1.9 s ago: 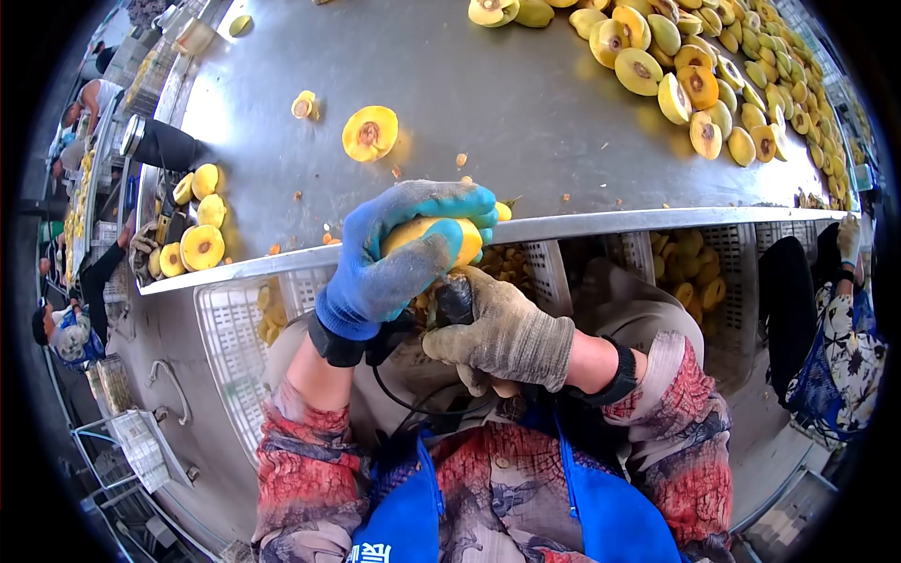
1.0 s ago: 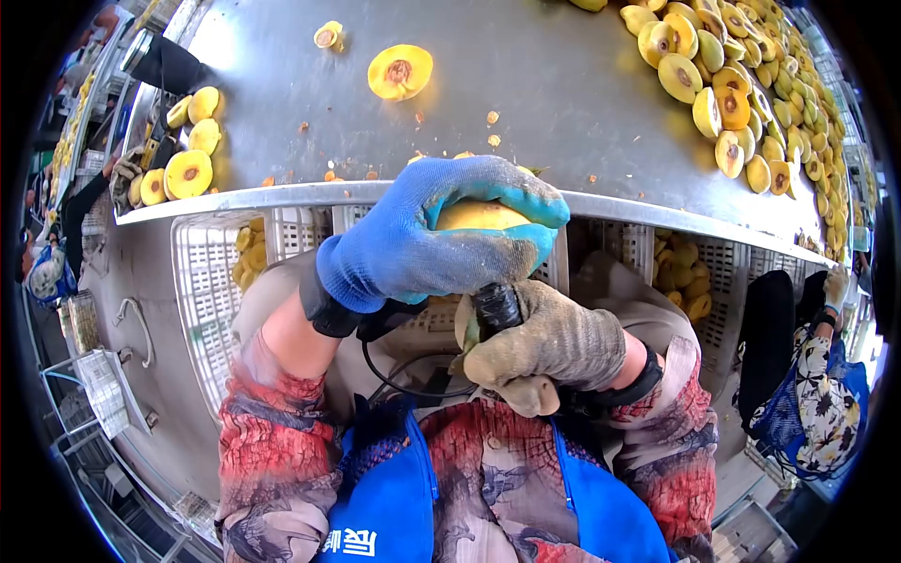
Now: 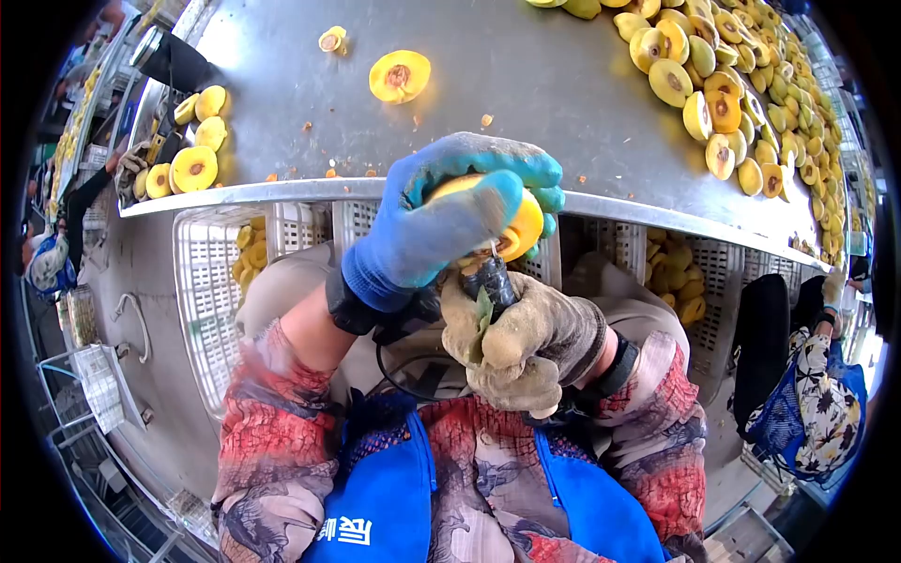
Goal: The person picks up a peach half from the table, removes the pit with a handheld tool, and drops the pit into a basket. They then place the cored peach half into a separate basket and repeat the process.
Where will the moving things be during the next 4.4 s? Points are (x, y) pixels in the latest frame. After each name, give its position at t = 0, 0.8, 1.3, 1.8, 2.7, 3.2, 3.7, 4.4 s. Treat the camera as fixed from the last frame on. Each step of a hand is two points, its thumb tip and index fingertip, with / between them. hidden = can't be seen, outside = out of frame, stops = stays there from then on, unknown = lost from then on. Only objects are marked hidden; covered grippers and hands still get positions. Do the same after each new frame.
black-handled pitting tool: (487, 283) (462, 271) (453, 267) (489, 183) (454, 210) (445, 246) (449, 264) (479, 273)
yellow peach half: (493, 217) (213, 225) hidden hidden hidden hidden hidden hidden
yellow peach half: (400, 76) (400, 76) (400, 76) (456, 107) (455, 178) (479, 196) (490, 218) (499, 218)
left hand: (497, 176)/(540, 165) (204, 190)/(213, 160) (407, 56)/(413, 10) (464, 96)/(455, 53) (426, 126)/(455, 123) (444, 160)/(475, 153) (491, 184)/(503, 194) (490, 174)/(514, 179)
right hand: (492, 352)/(471, 345) (495, 276)/(497, 270) (447, 294)/(459, 260) (450, 210)/(486, 175) (422, 233)/(452, 187) (420, 274)/(441, 223) (432, 295)/(455, 250) (463, 336)/(473, 336)

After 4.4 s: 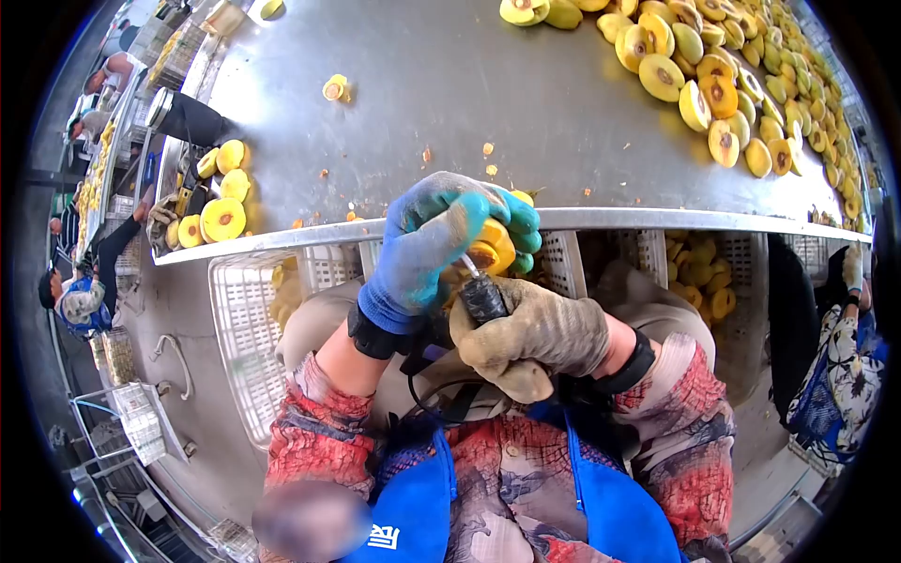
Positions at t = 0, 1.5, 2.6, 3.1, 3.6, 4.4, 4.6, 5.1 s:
large yellow peach half: hidden hidden (533, 95) (474, 151) stops
peach half with dark pit: hidden hidden hidden hidden (522, 84) (522, 84) (522, 84) (522, 111)
bunch of peach halves: hidden outside outside outside outside (448, 18) (434, 28) (442, 25)
left hand: (474, 209)/(500, 209) (612, 5)/outside (565, 57)/(566, 30) (655, 4)/outside (592, 11)/(575, 6) (532, 2)/outside (494, 13)/outside (497, 72)/(507, 50)
right hand: (470, 356)/(481, 354) (582, 253)/(575, 256) (614, 195)/(619, 203) (599, 184)/(604, 193) (605, 189)/(608, 193) (591, 201)/(599, 200) (592, 203)/(597, 203) (571, 250)/(569, 241)

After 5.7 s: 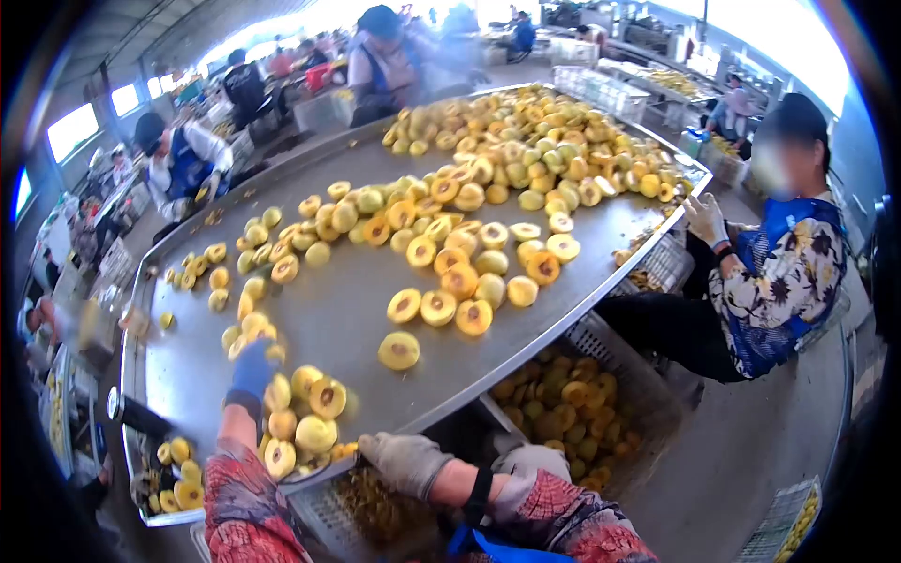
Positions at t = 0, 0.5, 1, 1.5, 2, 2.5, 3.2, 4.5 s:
black-handled pitting tool: hidden (320, 458) (313, 467) (313, 470) (310, 489) (308, 498) (324, 502) (318, 465)
yellow peach half: (279, 457) (294, 430) (312, 452) (314, 457) (312, 467) (324, 471) (300, 459) hidden
yellow peach half: (282, 424) (282, 424) (282, 424) (282, 424) (282, 424) (282, 424) (282, 424) (268, 442)
left hand: (273, 358)/(269, 338) (251, 429)/(261, 413) (255, 451)/(267, 436) (252, 447)/(274, 427) (254, 457)/(276, 440) (280, 460)/(292, 451) (236, 448)/(270, 434) (229, 432)/(259, 416)
right hand: (375, 455)/(370, 450) (312, 479)/(321, 452) (310, 483)/(317, 459) (307, 479)/(314, 464) (303, 502)/(304, 476) (303, 519)/(307, 510) (328, 513)/(324, 492) (312, 488)/(316, 459)

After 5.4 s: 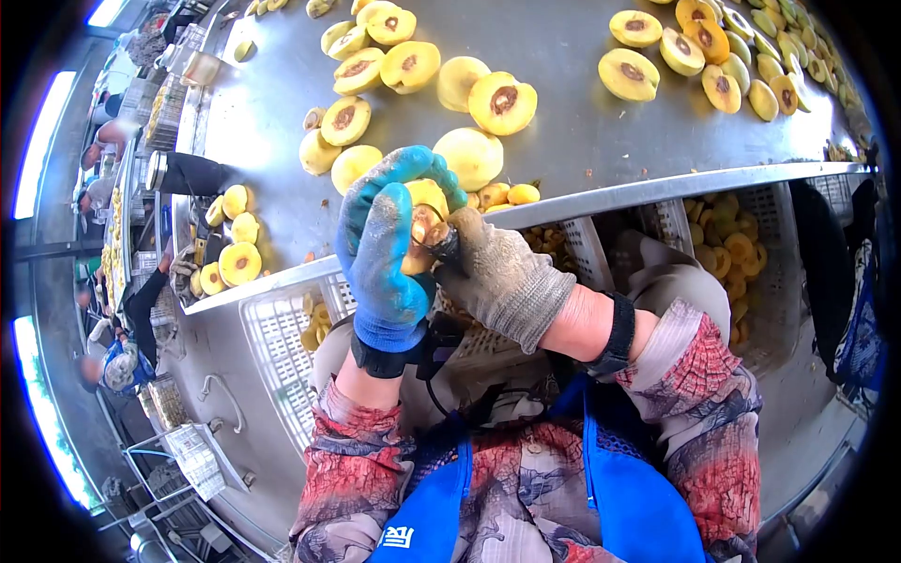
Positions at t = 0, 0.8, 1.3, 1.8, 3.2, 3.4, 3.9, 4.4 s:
black-handled pitting tool: (443, 241) (447, 255) (470, 271) (481, 284) hidden hidden (502, 282) (478, 226)
yellow peach half: (421, 221) (433, 223) (444, 221) (453, 231) hidden hidden hidden hidden
large yellow peach half: (467, 156) (467, 156) (467, 156) (467, 156) (467, 156) (467, 156) (442, 133) (431, 209)
left hand: (385, 193)/(415, 158) (405, 208)/(424, 164) (454, 220)/(456, 164) (481, 220)/(490, 192) (298, 260)/(275, 226) (465, 180)/(452, 122) (446, 124)/(447, 92) (362, 172)/(427, 134)
right hand: (435, 271)/(443, 222) (431, 277)/(446, 237) (449, 309)/(453, 266) (460, 335)/(463, 307) (527, 306)/(526, 302) (515, 307)/(512, 297) (501, 308)/(504, 268) (457, 261)/(478, 213)

